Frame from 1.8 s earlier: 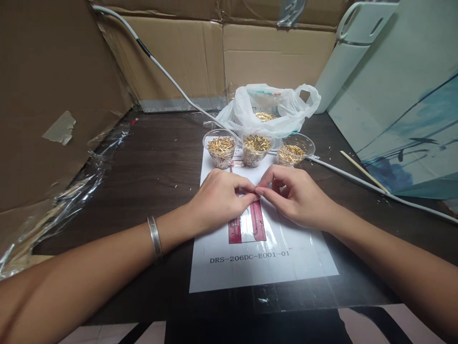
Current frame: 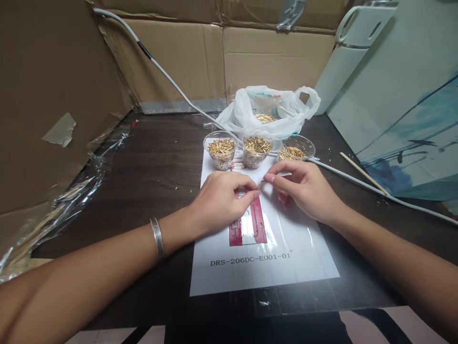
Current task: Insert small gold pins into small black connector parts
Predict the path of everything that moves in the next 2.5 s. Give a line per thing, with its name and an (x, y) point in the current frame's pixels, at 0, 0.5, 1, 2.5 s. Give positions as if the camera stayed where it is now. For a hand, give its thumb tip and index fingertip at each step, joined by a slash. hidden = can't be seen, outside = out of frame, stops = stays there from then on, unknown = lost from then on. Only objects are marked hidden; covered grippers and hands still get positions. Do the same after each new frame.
small gold pin: (258, 187) (257, 188) (262, 184) (266, 178)
left hand: (255, 193)/(257, 195) (255, 190)/(259, 192) (255, 186)/(262, 190) (256, 181)/(260, 185)
right hand: (264, 178)/(269, 186) (265, 187)/(263, 191) (269, 186)/(264, 192) (277, 189)/(283, 193)

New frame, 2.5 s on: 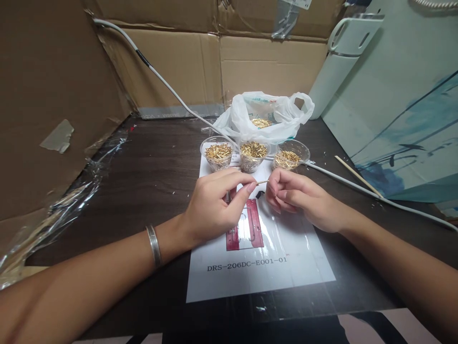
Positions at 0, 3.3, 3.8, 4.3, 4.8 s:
left hand: (252, 186)/(256, 190) (255, 198)/(256, 201) stops

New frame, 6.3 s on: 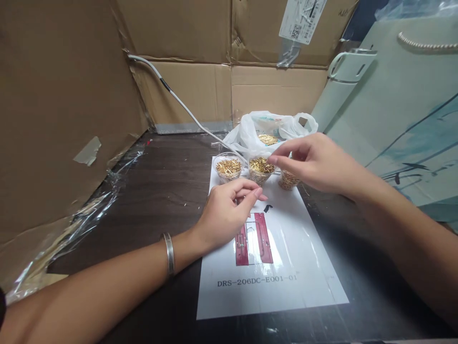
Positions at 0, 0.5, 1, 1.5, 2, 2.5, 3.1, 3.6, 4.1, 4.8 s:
small gold pin: hidden hidden hidden (262, 155) (262, 205) (263, 208) hidden hidden hidden (266, 208)
left hand: (261, 192)/(260, 196) (261, 204)/(264, 210) (261, 212)/(258, 217) (259, 213)/(257, 215) (258, 211)/(256, 214) (259, 212)/(256, 216) (257, 212)/(257, 214) (258, 211)/(256, 214) (261, 213)/(257, 213) (263, 211)/(260, 216)
right hand: (268, 163)/(271, 174) (262, 163)/(258, 167) (261, 164)/(256, 167) (265, 156)/(262, 159) (263, 204)/(262, 209) (259, 209)/(262, 212) (258, 211)/(264, 213) (257, 210)/(263, 215) (258, 209)/(263, 215) (268, 210)/(269, 211)

